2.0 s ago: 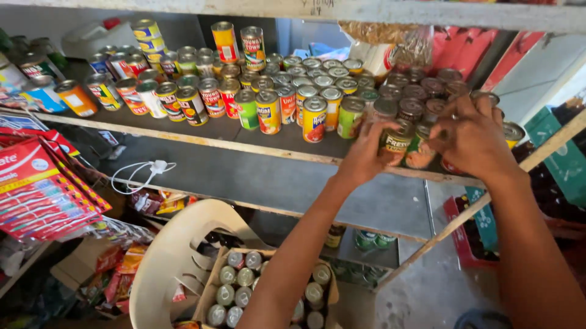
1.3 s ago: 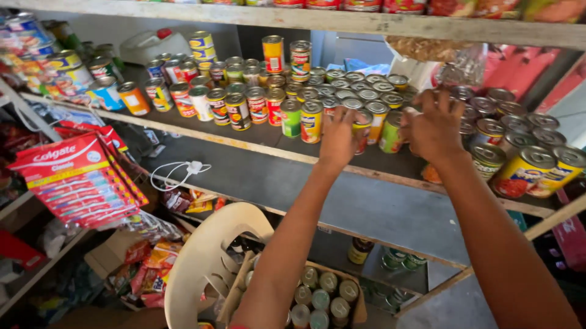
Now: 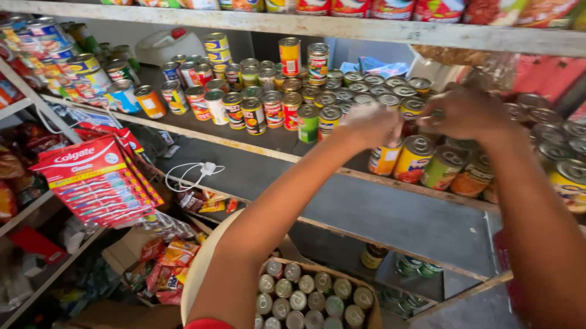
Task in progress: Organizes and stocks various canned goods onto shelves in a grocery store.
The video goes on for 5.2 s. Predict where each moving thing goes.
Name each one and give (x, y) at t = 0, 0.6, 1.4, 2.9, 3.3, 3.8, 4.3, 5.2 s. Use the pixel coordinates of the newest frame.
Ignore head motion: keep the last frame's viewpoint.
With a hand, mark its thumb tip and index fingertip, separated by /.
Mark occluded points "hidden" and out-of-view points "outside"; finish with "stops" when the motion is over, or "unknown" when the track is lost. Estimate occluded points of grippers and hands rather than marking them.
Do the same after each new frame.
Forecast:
small green and red can: hidden hidden hidden hidden hidden hidden (236, 103) outside
small red can: (292, 111) (292, 111) hidden (279, 118) (260, 134) stops
yellow Argentina can: hidden hidden (323, 116) (284, 133) (285, 138) stops
green 555 can: (309, 124) (307, 127) (306, 129) (302, 148) (308, 147) stops
yellow Argentina can: (329, 122) (324, 135) (314, 144) stops
orange-yellow Argentina can: hidden (350, 142) (336, 145) stops
orange-yellow Argentina can: (385, 156) (377, 156) stops
left hand: (390, 141)/(390, 135) (329, 128)/(327, 121) (309, 126)/(307, 119) (279, 112)/(278, 106) (254, 130)/(257, 113) (241, 123)/(238, 118) (244, 135)/(238, 105) outside
right hand: (432, 126)/(427, 119) (366, 136)/(366, 132) (336, 116)/(334, 110) (292, 138)/(294, 121) (279, 116)/(284, 106) (277, 109)/(281, 105) (247, 105)/(247, 94) outside/(358, 321)

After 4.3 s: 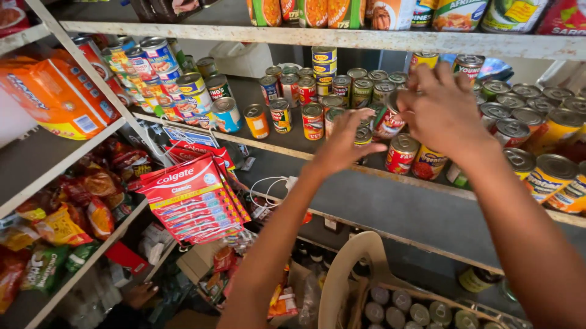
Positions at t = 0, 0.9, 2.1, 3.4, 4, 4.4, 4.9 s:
small green and red can: (388, 119) outside hidden hidden hidden hidden hidden
small dark-labelled can: hidden hidden hidden (397, 208) outside outside hidden
left hand: (383, 153)/(376, 119) outside (393, 241)/(401, 223) (393, 217)/(382, 190) outside outside outside/(452, 326)
right hand: (406, 121)/(404, 109) outside (438, 290)/(434, 281) (378, 213)/(404, 191) outside outside outside

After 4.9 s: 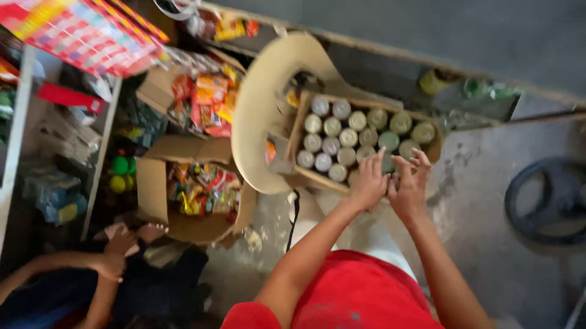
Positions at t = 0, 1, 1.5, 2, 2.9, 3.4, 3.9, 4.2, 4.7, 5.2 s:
small red can: hidden outside (361, 87) (417, 192) hidden hidden hidden hidden hidden hidden
yellow Argentina can: outside outside outside hidden hidden outside outside (314, 100) (348, 147) (343, 132)
left hand: (390, 177)/(382, 149) outside (362, 61)/(393, 40) (416, 180)/(410, 164) (391, 139)/(395, 115) outside (284, 14)/(308, 8) (315, 86)/(339, 92) (347, 144)/(350, 140) (349, 161)/(353, 151)
right hand: (393, 176)/(396, 157) (303, 15)/outside (384, 77)/(406, 29) (421, 201)/(428, 169) (395, 143)/(393, 133) outside outside (308, 92)/(329, 63) (340, 170)/(362, 126) (344, 155)/(352, 108)

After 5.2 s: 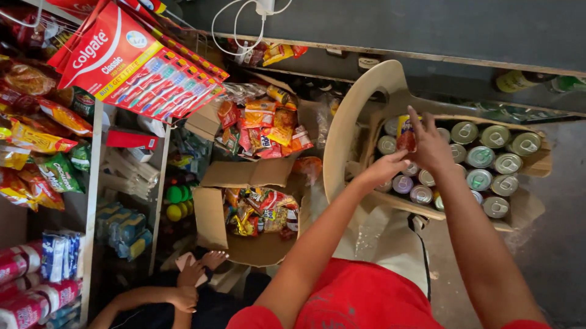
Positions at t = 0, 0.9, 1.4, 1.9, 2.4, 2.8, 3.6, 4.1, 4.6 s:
yellow Argentina can: (407, 134) (408, 144) (408, 144) (406, 130) (404, 121) (401, 128) (395, 125) stops
green 555 can: hidden outside outside (403, 108) (387, 132) (383, 128) (376, 124) stops
left hand: (409, 161)/(408, 150) outside outside (403, 97)/(396, 77) (390, 139)/(373, 123) (387, 134)/(373, 119) (461, 44)/(452, 4) outside outside
right hand: (405, 156)/(411, 108) (468, 36)/outside (477, 27)/(480, 9) (417, 139)/(427, 64) (389, 153)/(394, 116) (392, 151)/(413, 109) (436, 101)/(476, 32) (507, 32)/outside (522, 27)/(524, 18)

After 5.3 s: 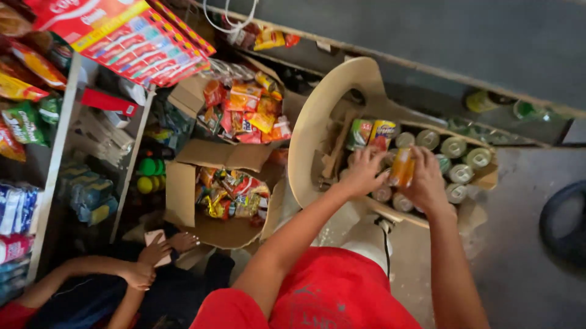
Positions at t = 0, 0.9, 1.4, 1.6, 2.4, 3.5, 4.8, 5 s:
yellow Argentina can: (402, 167) (402, 155) stops
orange-yellow Argentina can: hidden hidden outside outside (422, 181) (419, 165) (420, 152) (420, 152)
left hand: (387, 177)/(384, 151) (411, 152)/(409, 112) outside outside (426, 179)/(426, 164) (393, 179)/(399, 178) outside outside
right hand: (396, 186)/(410, 146) (413, 156)/(425, 116) (536, 100)/outside (513, 106)/(551, 49) (412, 207)/(442, 156) (407, 191)/(422, 153) (581, 102)/outside (572, 110)/outside

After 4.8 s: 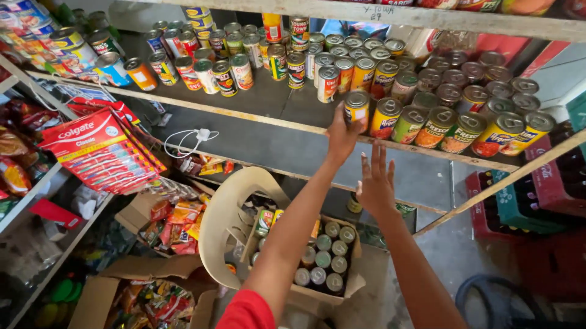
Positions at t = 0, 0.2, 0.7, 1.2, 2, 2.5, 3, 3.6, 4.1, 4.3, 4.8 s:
orange-yellow Argentina can: (356, 111) (345, 120) (309, 234) (308, 231) (321, 236) hidden hidden (324, 237) stops
yellow Argentina can: (385, 118) (385, 118) (385, 118) (385, 118) (385, 118) (385, 118) (384, 126) (347, 248) (344, 248) stops
left hand: (364, 120)/(350, 101) (345, 125)/(338, 112) (316, 234)/(320, 228) (296, 260)/(298, 238) (315, 253)/(319, 224) (380, 161)/(374, 126) (398, 139)/(375, 112) (350, 253)/(348, 239) (332, 288)/(330, 252) (329, 285)/(330, 253) (344, 268)/(335, 239)
right hand: (360, 184)/(366, 152) (358, 188)/(366, 158) (309, 260)/(322, 216) (311, 254)/(321, 222) (324, 263)/(327, 227) (374, 190)/(383, 157) (397, 196)/(387, 174) (345, 267)/(352, 225) (340, 267)/(350, 239) (342, 267)/(348, 243) (341, 260)/(344, 236)

